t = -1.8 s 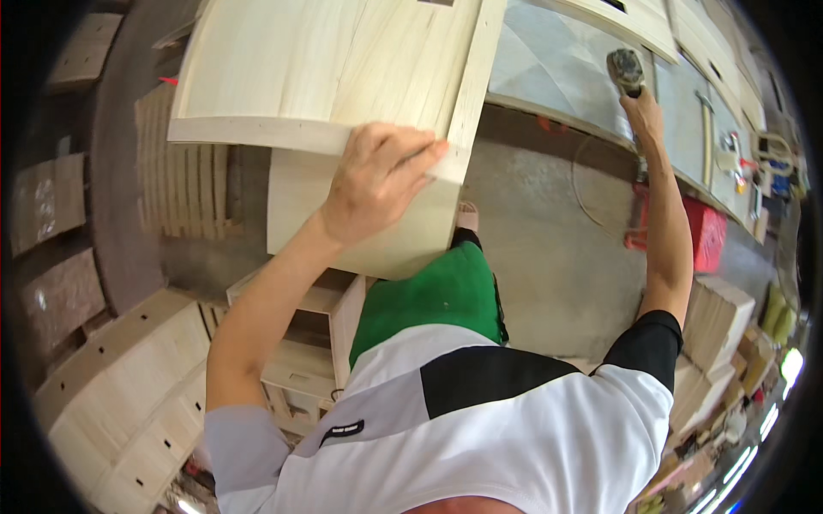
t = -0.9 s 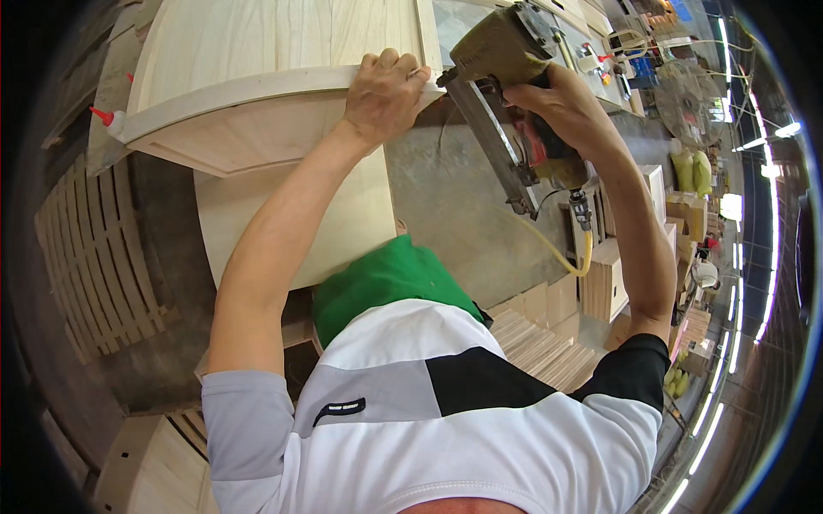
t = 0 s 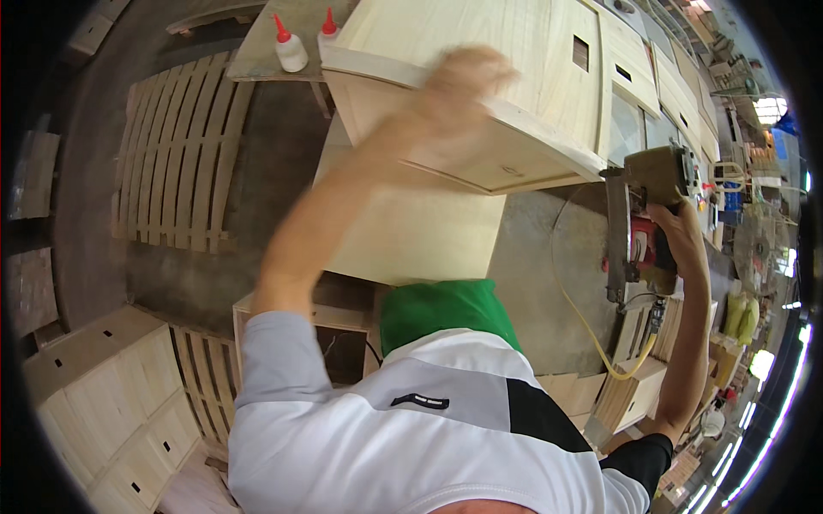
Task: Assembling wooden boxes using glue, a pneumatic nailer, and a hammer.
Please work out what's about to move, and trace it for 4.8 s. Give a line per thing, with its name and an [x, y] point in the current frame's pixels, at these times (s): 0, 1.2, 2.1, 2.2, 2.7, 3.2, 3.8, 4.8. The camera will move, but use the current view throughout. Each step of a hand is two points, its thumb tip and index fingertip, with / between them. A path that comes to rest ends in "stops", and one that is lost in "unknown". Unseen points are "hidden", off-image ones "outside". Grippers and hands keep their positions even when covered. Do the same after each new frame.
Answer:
pneumatic nailer: [652, 212] [545, 88] [364, 45] [367, 46] [459, 64] [482, 89] [568, 144] [622, 191]
partly assembled wooden box with handle slot: [476, 84] [440, 66] [436, 80] [439, 83] [435, 75] [425, 72] [445, 80] [472, 82]
left hand: [485, 109]/[516, 75] [339, 75]/[363, 51] [339, 77]/[347, 59] [340, 75]/[350, 58] [340, 73]/[363, 47] [334, 73]/[363, 45] stops
right hand: [652, 209]/[649, 209] [555, 91]/[559, 101] [358, 48]/[383, 53] [365, 48]/[386, 56] [445, 57]/[464, 67] [464, 76]/[482, 85] [560, 129]/[565, 140] [619, 177]/[619, 182]

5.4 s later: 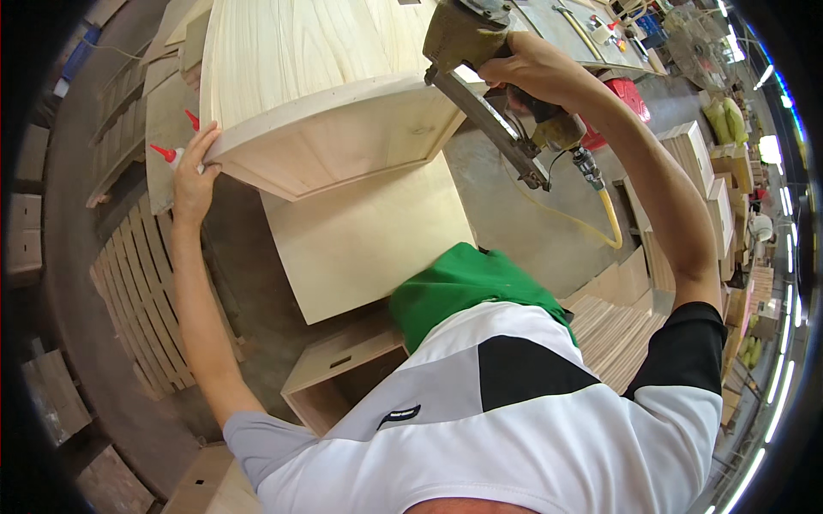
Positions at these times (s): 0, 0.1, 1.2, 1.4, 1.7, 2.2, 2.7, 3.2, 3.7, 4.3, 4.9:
pneumatic nailer: [499, 80] [504, 75] [506, 33] [507, 31] [516, 35] stops
partly assembled wooden box with handle slot: [321, 80] [323, 80] [331, 44] [335, 51] [353, 67] [410, 152] [372, 207] [382, 208] [366, 210] [293, 200] [250, 198]
left hand: [214, 167]/[218, 128] [214, 167]/[217, 127] [323, 102]/[295, 142] [317, 106]/[292, 145] [310, 153]/[281, 174] [247, 190]/[209, 181] [212, 243]/[190, 234] [384, 369]/[363, 388] [440, 304]/[418, 313] [591, 378]/[594, 395] [645, 363]/[650, 380]
right hand: [483, 71]/[492, 76] [490, 69]/[500, 74] [503, 43]/[500, 30] [501, 38]/[501, 23] outside [507, 34]/[480, 42] [487, 125]/[461, 117] [490, 124]/[464, 128] [398, 2]/[385, 22] [350, 34]/[342, 40] [318, 27]/[313, 31]

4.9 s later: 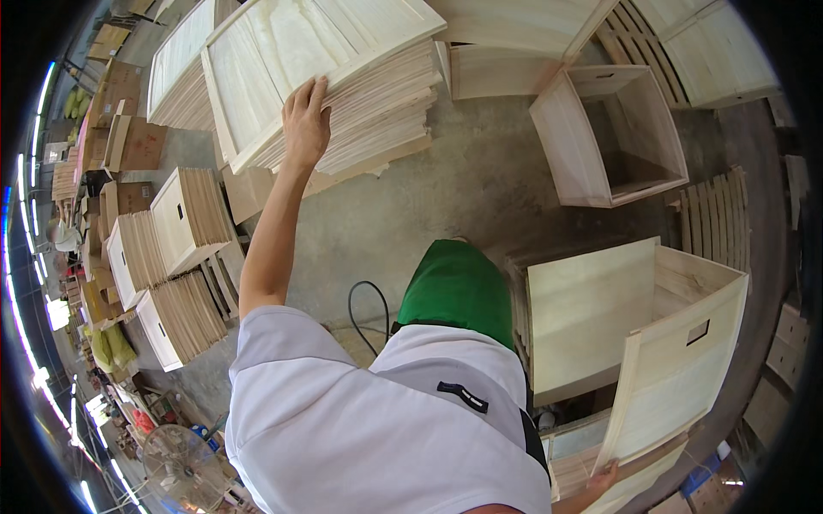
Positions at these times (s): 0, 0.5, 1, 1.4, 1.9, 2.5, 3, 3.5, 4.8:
partly assembled wooden box with handle slot: [675, 353] [674, 355] [673, 355] [671, 355] [672, 355] [674, 354] [667, 360] [676, 375] [655, 381]
framed wooden panel: [306, 58] [308, 57] [308, 58] [308, 56] [309, 51] [220, 3] [428, 47] [612, 325] [614, 426]
left hand: [327, 106]/[325, 77] [318, 105]/[317, 83] [340, 96]/[345, 66] [340, 88]/[347, 66] [332, 91]/[327, 69] outside unknown
right hand: [619, 461]/[615, 457] [617, 463]/[613, 462] [616, 463]/[613, 462] [616, 463]/[613, 461] [614, 464]/[611, 460] [621, 456]/[617, 450] [625, 458]/[625, 448] [640, 457]/[640, 447] [628, 457]/[626, 448]

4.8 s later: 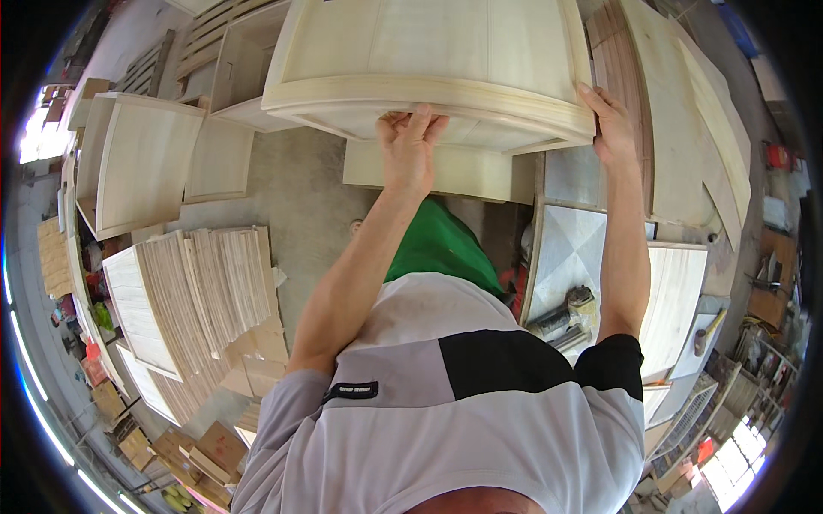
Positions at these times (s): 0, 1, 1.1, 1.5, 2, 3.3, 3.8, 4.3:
partly assembled wooden box with handle slot: [431, 45] [447, 59] [449, 55] [471, 62] [483, 55] [480, 51] [490, 53] [480, 51]
framed wooden panel: [431, 122] [450, 139] [450, 138] [464, 143] [474, 141] [473, 141] [471, 141] [455, 150]
left hand: [424, 105]/[409, 109] [467, 175]/[461, 165] [499, 171]/[507, 149] [556, 144]/[573, 121] [559, 143]/[574, 124] [560, 141]/[577, 126] [564, 143]/[581, 127] [569, 142]/[585, 128]
right hand: [583, 85]/[576, 88] [586, 121]/[571, 122] [585, 121]/[570, 121] [586, 139]/[567, 129] [580, 136]/[566, 127] [584, 136]/[573, 130] [581, 135]/[568, 127] [553, 314]/[575, 327]

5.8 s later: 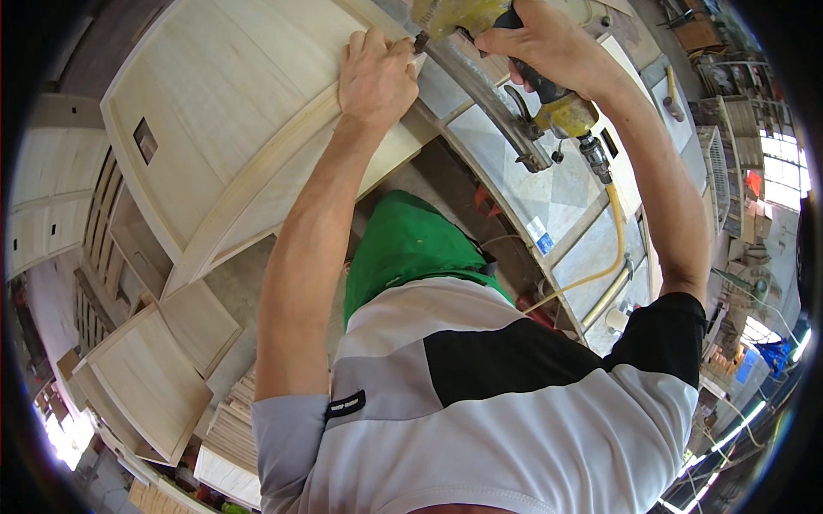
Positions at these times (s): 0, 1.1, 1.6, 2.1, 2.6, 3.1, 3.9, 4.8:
pneumatic nailer: [512, 67] [484, 60] [181, 328] [153, 356] [159, 349] [197, 312] [256, 263] [365, 173]
partly assembled wooden box with handle slot: [238, 122] [221, 145] [192, 185] [182, 202] [180, 213] [183, 209] [185, 182] [202, 153]
framed wooden panel: [283, 186] [270, 197] [232, 236] [233, 241] [230, 248] [227, 248] [243, 227] [279, 191]
left hand: [408, 66]/[409, 45] [210, 265]/[182, 228] [213, 263]/[196, 234] [211, 257]/[197, 238] [216, 263]/[198, 245] [213, 259]/[193, 235] [225, 241]/[206, 213] [256, 197]/[243, 171]
right hand: [488, 41]/[502, 46] [494, 35]/[506, 35] [215, 280]/[244, 265] [178, 323]/[197, 307] [181, 323]/[204, 312] [216, 286]/[243, 273] [258, 235]/[292, 224] [344, 149]/[379, 144]

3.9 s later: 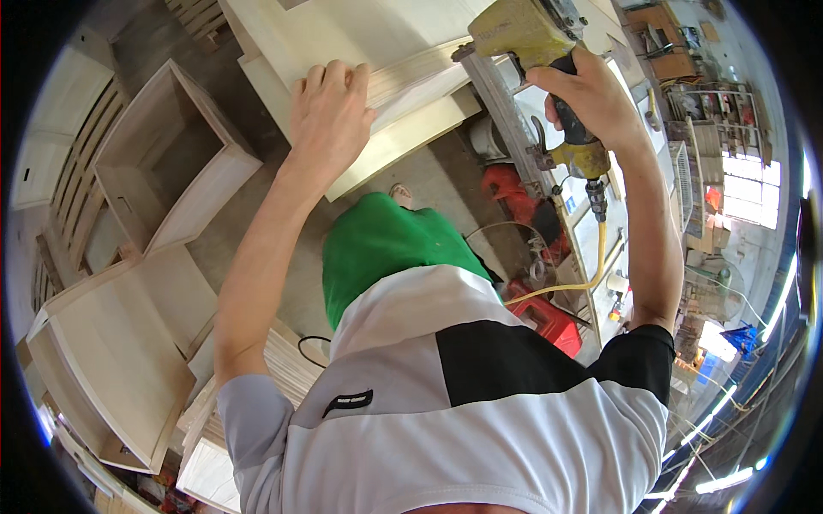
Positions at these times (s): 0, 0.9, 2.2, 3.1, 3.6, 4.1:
pneumatic nailer: [543, 87] [587, 75] [592, 130] [578, 164] stops
partly assembled wooden box with handle slot: [360, 32] [377, 22] [406, 3] outside [471, 4] [435, 2]
framed wooden panel: [411, 96] [446, 82] [452, 87] [393, 86] [449, 88] [453, 101]
left hand: [369, 111]/[367, 72] [417, 82]/[414, 54] [407, 85]/[410, 50] [361, 87]/[349, 51] [472, 56]/[473, 19] [502, 39]/[511, 12]
right hand: [531, 75]/[540, 83] [580, 59]/[582, 67] [594, 119]/[592, 123] [594, 238]/[598, 239] [590, 269]/[592, 275] unknown

